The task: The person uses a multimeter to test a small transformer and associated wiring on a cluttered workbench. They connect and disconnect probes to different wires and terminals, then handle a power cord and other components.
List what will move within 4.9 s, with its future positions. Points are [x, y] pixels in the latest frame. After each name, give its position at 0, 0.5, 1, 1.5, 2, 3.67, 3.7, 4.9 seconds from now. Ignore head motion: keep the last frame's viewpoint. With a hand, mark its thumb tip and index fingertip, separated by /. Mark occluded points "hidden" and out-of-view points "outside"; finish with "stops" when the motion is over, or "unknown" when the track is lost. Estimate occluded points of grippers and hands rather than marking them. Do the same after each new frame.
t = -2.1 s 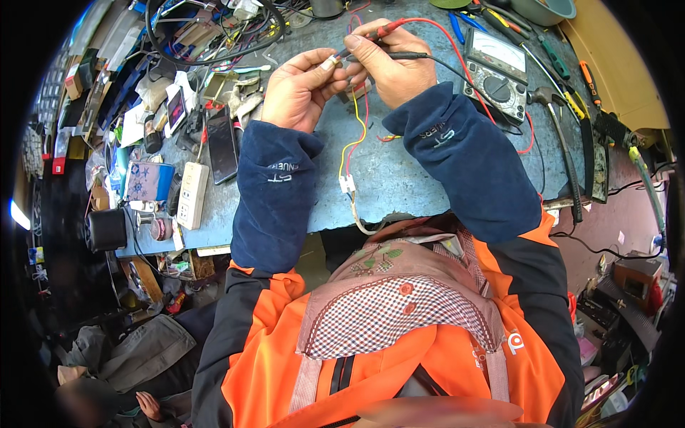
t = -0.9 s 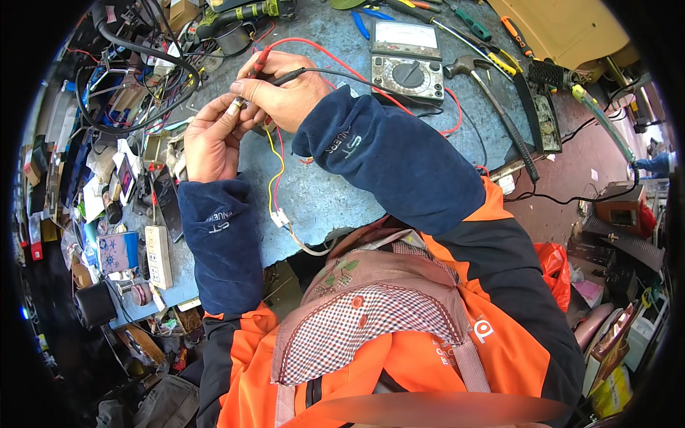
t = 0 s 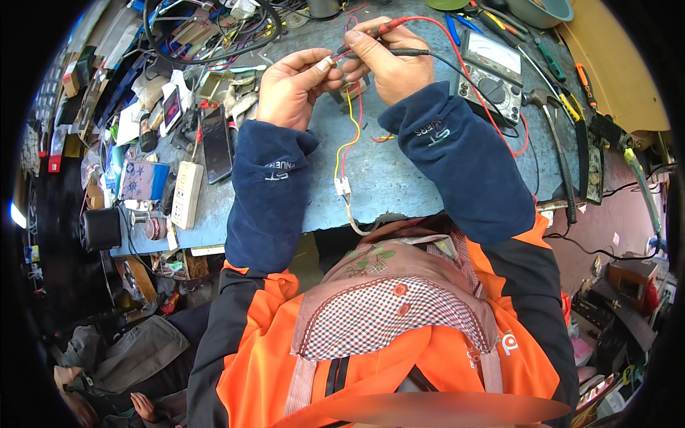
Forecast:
red and black multimeter probes: [383, 41] [378, 42] [372, 42] [371, 41] [362, 41] [344, 35] [343, 36] [423, 13]
small white connector with red and blue wires: [327, 61] [329, 62] [326, 64] [323, 65] [317, 66] [301, 67] [300, 68] [314, 53]
left hand: [323, 62]/[328, 54] [327, 64]/[331, 55] [321, 66]/[327, 56] [316, 67]/[321, 58] [310, 70]/[315, 58] [300, 70]/[301, 56] [300, 69]/[301, 55] [309, 55]/[313, 46]
right hand: [351, 36]/[349, 37] [347, 40]/[345, 41] [338, 44]/[338, 45] [337, 46]/[338, 49] [330, 46]/[333, 50] [323, 42]/[327, 47] [323, 41]/[327, 47] [410, 3]/[414, 6]

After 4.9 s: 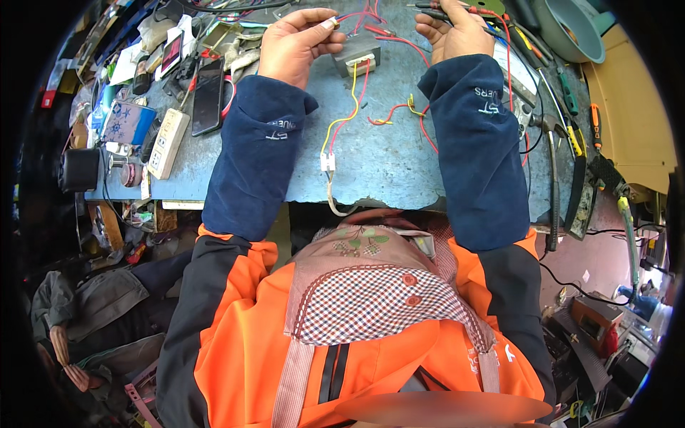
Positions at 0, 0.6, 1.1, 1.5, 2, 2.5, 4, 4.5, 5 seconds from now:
red and black multimeter probes: [455, 11] [451, 13] [447, 13] [447, 18] [596, 111] [530, 106] [556, 111] [515, 142] [503, 144]
small white connector with red and blue wires: [332, 21] [333, 21] [334, 23] [338, 24] [344, 24] [360, 26] [337, 33] [455, 52] [455, 52]
left hand: [326, 22]/[333, 15] [325, 22]/[331, 14] [332, 23]/[338, 15] [332, 25]/[338, 17] [339, 23]/[345, 16] [356, 31]/[358, 23] [340, 23]/[346, 16] [319, 18]/[321, 12] [309, 15]/[311, 8]
right hand: outside/[448, 2] outside/[442, 2] [433, 2]/[434, 5] outside/[418, 10] [568, 94]/[560, 85] [513, 108]/[515, 94] [542, 99]/[535, 91] [495, 137]/[492, 131] [483, 137]/[482, 133]

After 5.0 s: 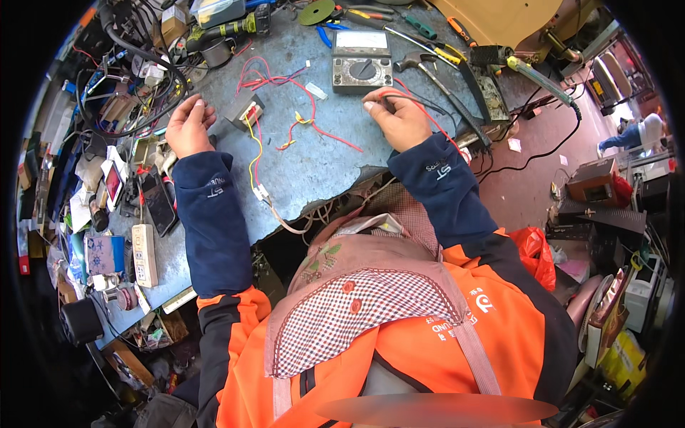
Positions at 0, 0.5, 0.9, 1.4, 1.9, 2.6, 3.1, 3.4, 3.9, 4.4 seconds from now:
red and black multimeter probes: [385, 100] [409, 90] [409, 91] [409, 92] [417, 82] [308, 39] [282, 34] [244, 66] [265, 58] [269, 51]
small white connector with red and blue wires: [308, 63] [308, 63] [308, 63] [308, 63] [308, 63] [311, 62] [264, 50] [225, 82] [209, 92] [206, 96]
left hand: [198, 101]/[197, 96] [198, 101]/[196, 95] [199, 101]/[198, 96] [202, 100]/[201, 95] [202, 99]/[200, 94] [201, 99]/[199, 93] [221, 87]/[220, 76] [223, 86]/[222, 76] [205, 96]/[211, 88] [201, 98]/[204, 90]
right hand: [367, 106]/[365, 104] [382, 92]/[380, 91] [380, 94]/[379, 93] [382, 96]/[378, 93] [387, 84]/[385, 83] [313, 66]/[314, 48] [263, 57]/[259, 46] [233, 82]/[224, 75] [260, 28]/[244, 52] [251, 53]/[247, 48]

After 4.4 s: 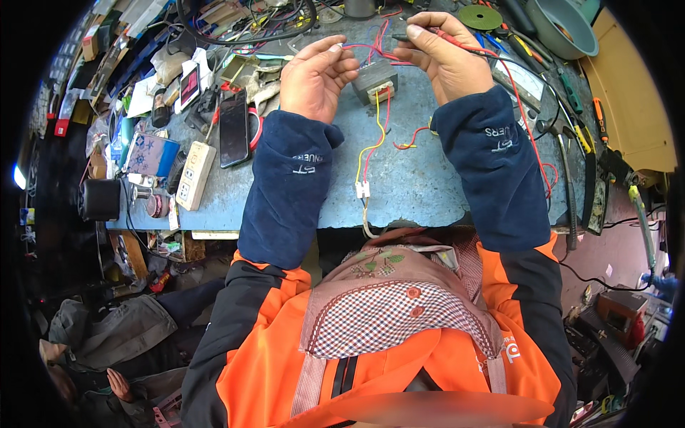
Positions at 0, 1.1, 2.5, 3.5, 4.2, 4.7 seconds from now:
red and black multimeter probes: [437, 40] [432, 44] [413, 43] [411, 41] [419, 37] [418, 37]
small white connector with red and blue wires: [338, 46] [365, 57] [362, 63] [356, 59] [380, 50] [380, 51]
left hand: [333, 47]/[339, 39] [364, 57]/[368, 49] [361, 63]/[365, 54] [353, 60]/[352, 46] [355, 98]/[346, 53] [375, 100]/[353, 49]
right hand: [416, 30]/[412, 21] [409, 28]/[402, 29] [392, 33]/[395, 36] [389, 31]/[389, 34] [410, 20]/[402, 26] [410, 20]/[403, 26]

